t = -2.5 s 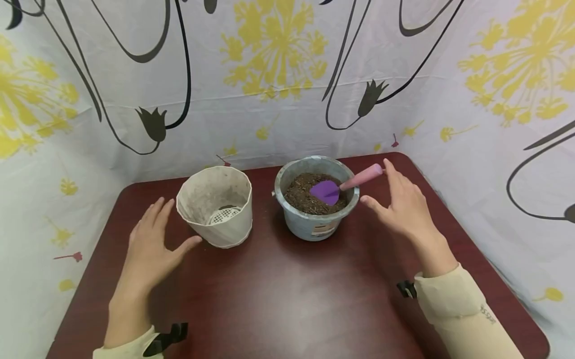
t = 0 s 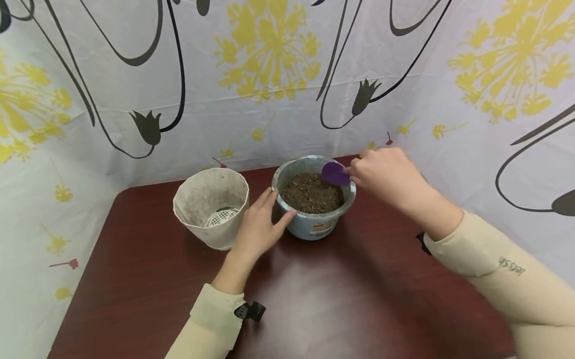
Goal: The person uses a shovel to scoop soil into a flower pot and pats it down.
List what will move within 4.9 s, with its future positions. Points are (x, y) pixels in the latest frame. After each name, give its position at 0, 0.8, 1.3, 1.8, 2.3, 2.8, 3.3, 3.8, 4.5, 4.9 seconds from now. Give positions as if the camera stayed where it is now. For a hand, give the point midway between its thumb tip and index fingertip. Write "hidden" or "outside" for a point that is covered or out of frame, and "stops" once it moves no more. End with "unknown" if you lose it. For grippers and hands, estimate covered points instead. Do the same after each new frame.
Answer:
purple shovel with pink handle: (347, 173) (344, 186) (338, 191) (337, 191) (339, 190) (341, 189) (342, 186) (344, 183) (341, 179) (337, 176)
right hand: (363, 174) (363, 188) (346, 189) (353, 187) (356, 187) (360, 186) (362, 183) (362, 179) (360, 175) (355, 171)

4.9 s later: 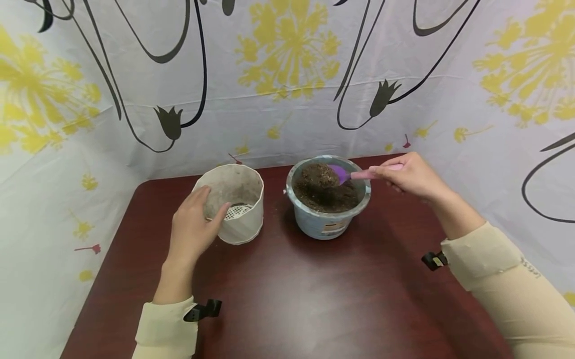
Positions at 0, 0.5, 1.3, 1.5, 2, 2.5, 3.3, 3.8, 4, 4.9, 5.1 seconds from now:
purple shovel with pink handle: (352, 176) (335, 172) (292, 171) (281, 171) (268, 179) (256, 182) (239, 183) (234, 184) (232, 185) stops
white flower pot: (229, 203) (229, 203) (229, 203) (229, 203) (226, 204) (218, 207) (204, 209) (200, 209) stops
left hand: (224, 196) (213, 201) (207, 209) (209, 212) (213, 216) (203, 218) (188, 222) (185, 223) stops
right hand: (371, 172) (355, 168) (315, 166) (304, 167) (288, 175) (280, 179) (258, 181) (252, 182) (250, 182) stops

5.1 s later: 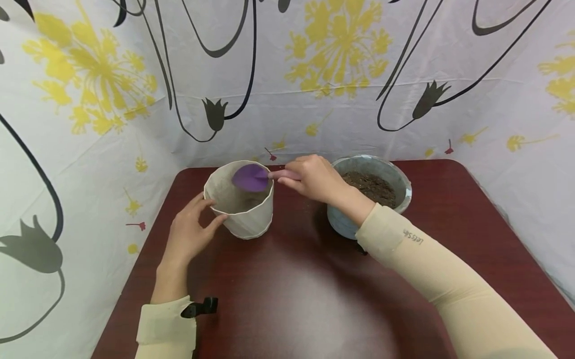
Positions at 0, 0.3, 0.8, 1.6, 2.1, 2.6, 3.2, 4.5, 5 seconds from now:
purple shovel with pink handle: (271, 176) (276, 170) (301, 161) (350, 157) (375, 160) (395, 166) (410, 177) (392, 191) (393, 192)
left hand: (225, 209) (227, 202) (251, 194) (304, 193) (330, 196) (344, 195) stops
right hand: (290, 180) (294, 172) (320, 163) (370, 159) (398, 163) (418, 170) (431, 184) (406, 193) (409, 193)

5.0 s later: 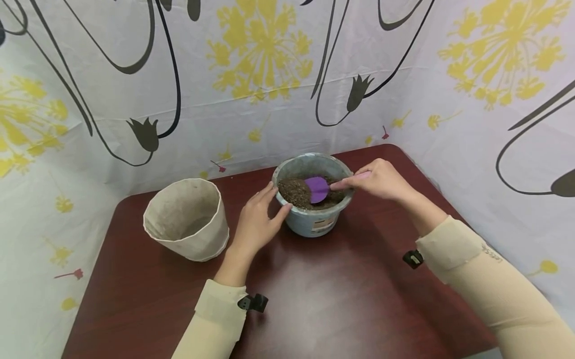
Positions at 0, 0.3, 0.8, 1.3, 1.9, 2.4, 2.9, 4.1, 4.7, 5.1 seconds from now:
purple shovel with pink handle: (333, 186) (328, 188) (331, 186) (336, 182) (344, 181) (344, 179) (340, 176) (309, 168) (277, 170) (256, 175)
right hand: (348, 185) (347, 189) (350, 185) (353, 178) (361, 180) (359, 175) (366, 179) (326, 165) (298, 168) (272, 168)

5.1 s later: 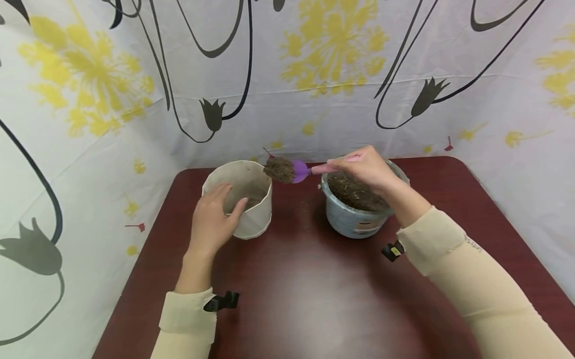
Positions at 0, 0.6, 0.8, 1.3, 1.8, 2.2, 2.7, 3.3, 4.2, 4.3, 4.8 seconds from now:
purple shovel with pink handle: (313, 171) (286, 173) (278, 174) (275, 174) (275, 173) (274, 174) (282, 168) (313, 160) (368, 161) (374, 162) (389, 175)
left hand: (244, 193) (223, 200) (222, 200) (222, 200) (222, 201) (222, 200) (229, 198) (263, 193) (312, 192) (317, 192) (335, 195)
right hand: (329, 166) (302, 169) (297, 175) (297, 182) (299, 182) (298, 182) (302, 175) (331, 162) (389, 164) (395, 166) (407, 174)

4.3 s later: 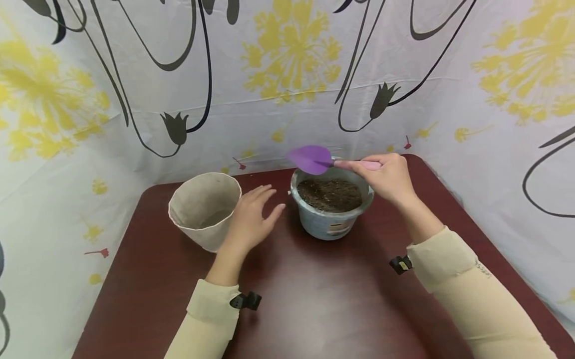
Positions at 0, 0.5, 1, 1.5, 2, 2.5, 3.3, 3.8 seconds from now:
purple shovel with pink handle: (336, 164) (351, 175) (349, 187) (371, 169) (362, 181) (354, 190) stops
left hand: (285, 197) (302, 199) (306, 198) stops
right hand: (355, 166) (367, 172) (367, 188) (391, 175) (376, 189) (360, 192) (361, 189) (367, 185)

